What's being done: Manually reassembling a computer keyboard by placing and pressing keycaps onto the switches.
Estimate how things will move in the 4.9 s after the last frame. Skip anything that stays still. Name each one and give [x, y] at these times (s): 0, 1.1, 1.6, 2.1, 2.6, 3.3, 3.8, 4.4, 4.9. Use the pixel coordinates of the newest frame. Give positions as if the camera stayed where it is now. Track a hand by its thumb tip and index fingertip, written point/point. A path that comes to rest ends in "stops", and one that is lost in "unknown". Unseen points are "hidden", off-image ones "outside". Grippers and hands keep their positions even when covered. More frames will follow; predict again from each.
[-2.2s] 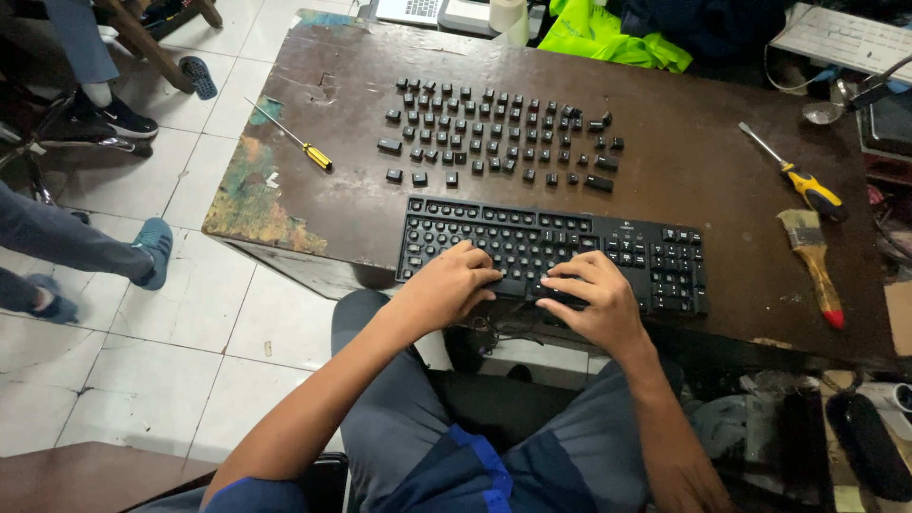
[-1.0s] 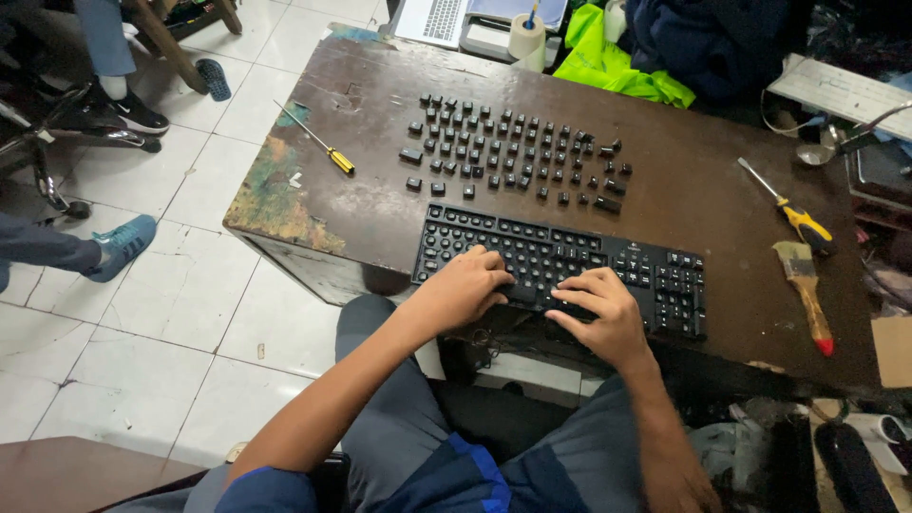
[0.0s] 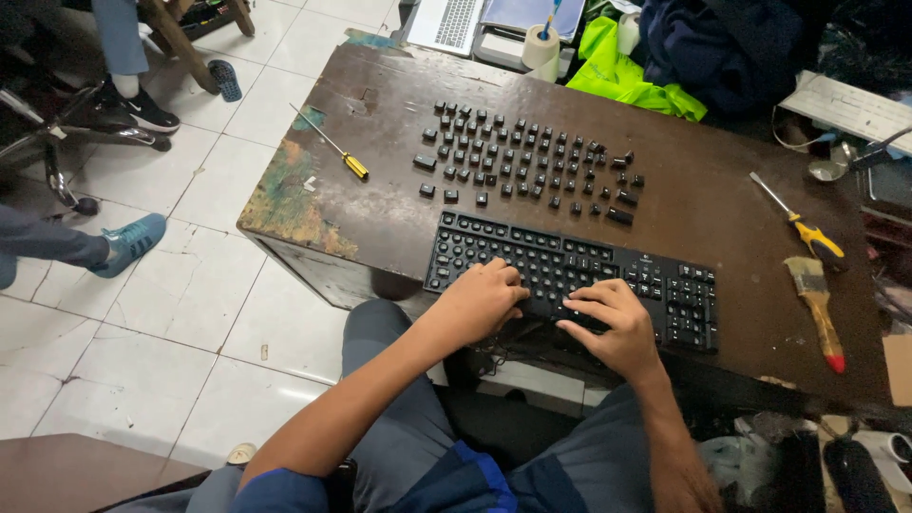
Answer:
black spacebar keycap: [519, 302] [540, 268] [525, 253] [522, 260] [516, 291] [510, 295] [512, 296] [523, 283] [525, 286]
left hand: [517, 314]/[520, 297] [535, 273]/[548, 247] [519, 263]/[527, 236] [521, 268]/[527, 241] [515, 307]/[523, 291] [507, 306]/[514, 296] [508, 307]/[512, 295] [525, 291]/[531, 280] [528, 295]/[531, 282]

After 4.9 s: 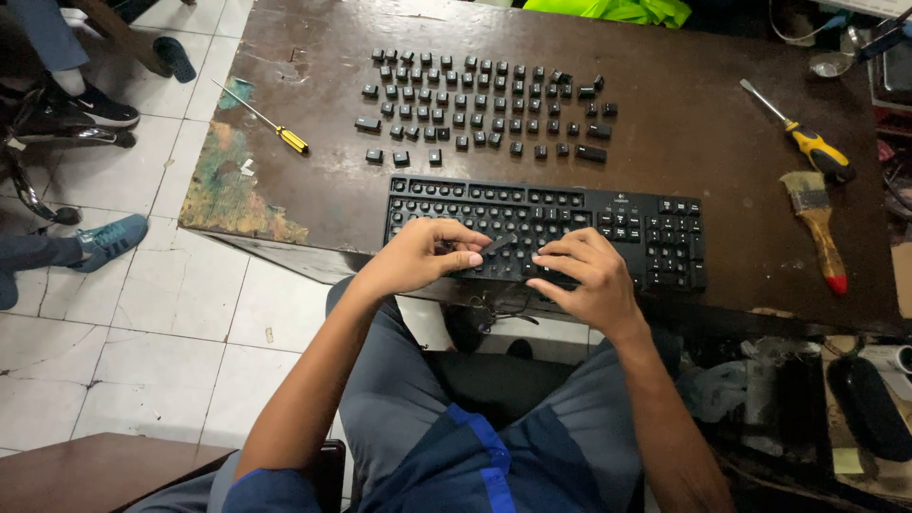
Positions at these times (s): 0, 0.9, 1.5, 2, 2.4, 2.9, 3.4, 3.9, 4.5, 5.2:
black spacebar keycap: [479, 251] [478, 263] [478, 263] [479, 261] [450, 236] [464, 245] [463, 249] [476, 259] stops
left hand: [482, 260]/[486, 245] [476, 278]/[483, 263] [477, 277]/[479, 262] [478, 278]/[482, 263] [442, 242]/[462, 206] [459, 252]/[463, 220] [465, 264]/[476, 239] [474, 271]/[483, 270] [480, 273]/[476, 277] [481, 274]/[488, 261]

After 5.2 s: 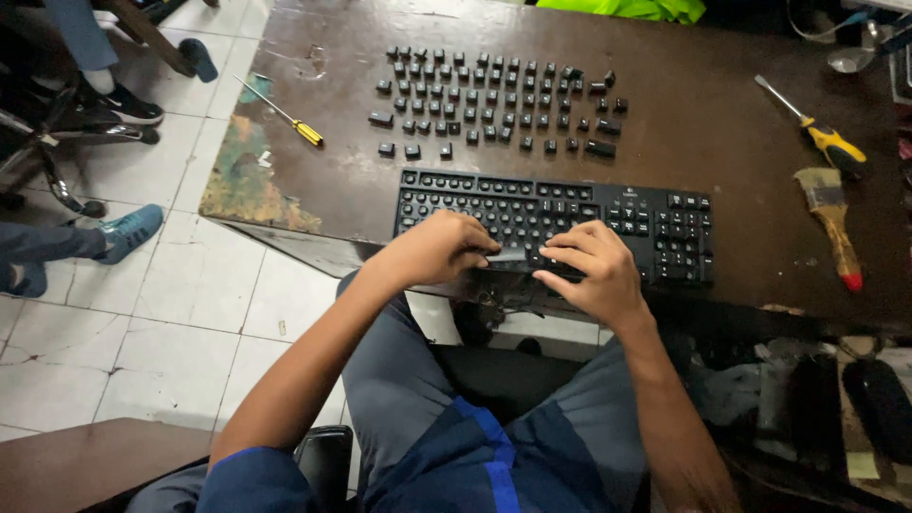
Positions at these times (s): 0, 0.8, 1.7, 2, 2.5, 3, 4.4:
left hand: [489, 265]/[496, 253] [487, 267]/[492, 258] [488, 271]/[492, 263] [486, 268]/[486, 263] [456, 266]/[470, 258] [465, 259]/[479, 252] [455, 162]/[440, 152]
right hand: [540, 269]/[543, 254] [538, 270]/[542, 255] [538, 270]/[536, 250] [525, 269]/[517, 257] [525, 272]/[518, 259] [525, 267]/[520, 255] [583, 221]/[594, 193]

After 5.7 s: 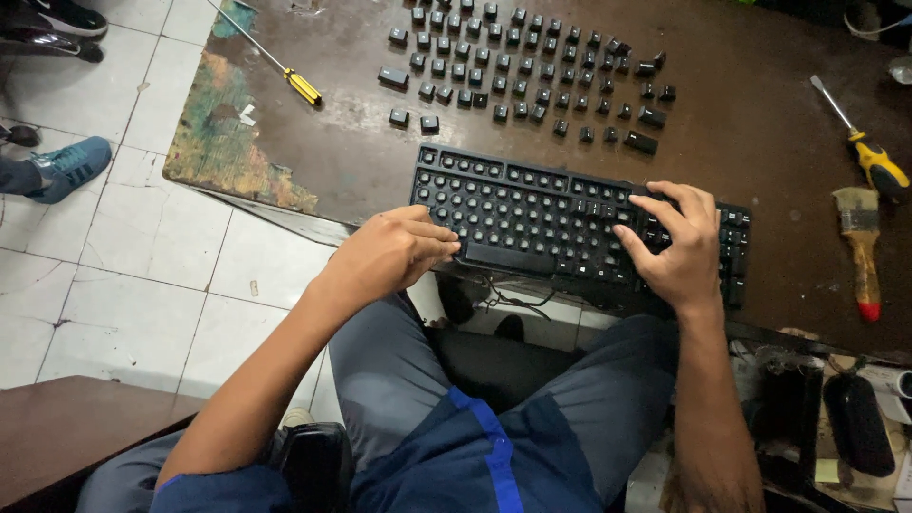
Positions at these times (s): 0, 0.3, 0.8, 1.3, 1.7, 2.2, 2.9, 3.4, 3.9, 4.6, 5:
small black Windows keycap: [429, 124] [429, 124] [429, 124] [429, 124] [429, 124] [434, 129] [431, 242] stops
small black Ctrl keycap: [399, 117] [399, 117] [399, 117] [399, 117] [399, 117] [399, 117] [399, 117] [399, 117] [399, 117] [400, 119] [405, 169]
left hand: [445, 256]/[453, 258] [449, 255]/[459, 257] [447, 254]/[449, 255] [448, 254]/[451, 248] [413, 130]/[427, 114] [417, 119]/[420, 113] [433, 251]/[433, 249] [422, 248]/[430, 236] [412, 249]/[429, 239] [388, 126]/[401, 108] [388, 166]/[407, 152]

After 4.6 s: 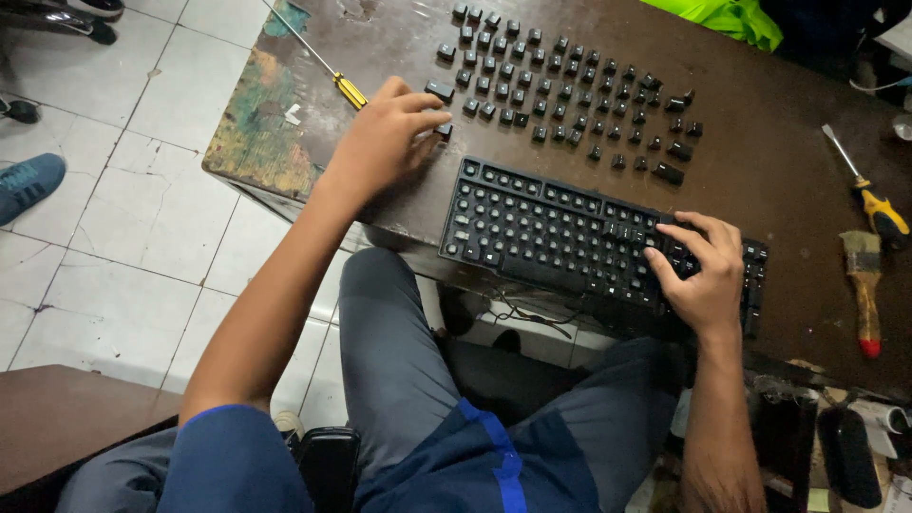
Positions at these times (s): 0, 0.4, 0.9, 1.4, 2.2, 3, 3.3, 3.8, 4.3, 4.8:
small black Ctrl keycap: [443, 130] [447, 178] [453, 246] stops
wide black Shift keycap: [439, 90] [439, 90] [439, 90] [439, 90] [439, 90] [439, 98] [436, 122] [464, 229] stops
left hand: [435, 135]/[450, 119] [436, 174]/[457, 162] [450, 259]/[459, 253] [445, 255]/[456, 249] [442, 253]/[456, 248] [419, 100]/[443, 95] [428, 142]/[443, 123] [455, 243]/[464, 228] [456, 232]/[461, 237] [459, 231]/[467, 233]

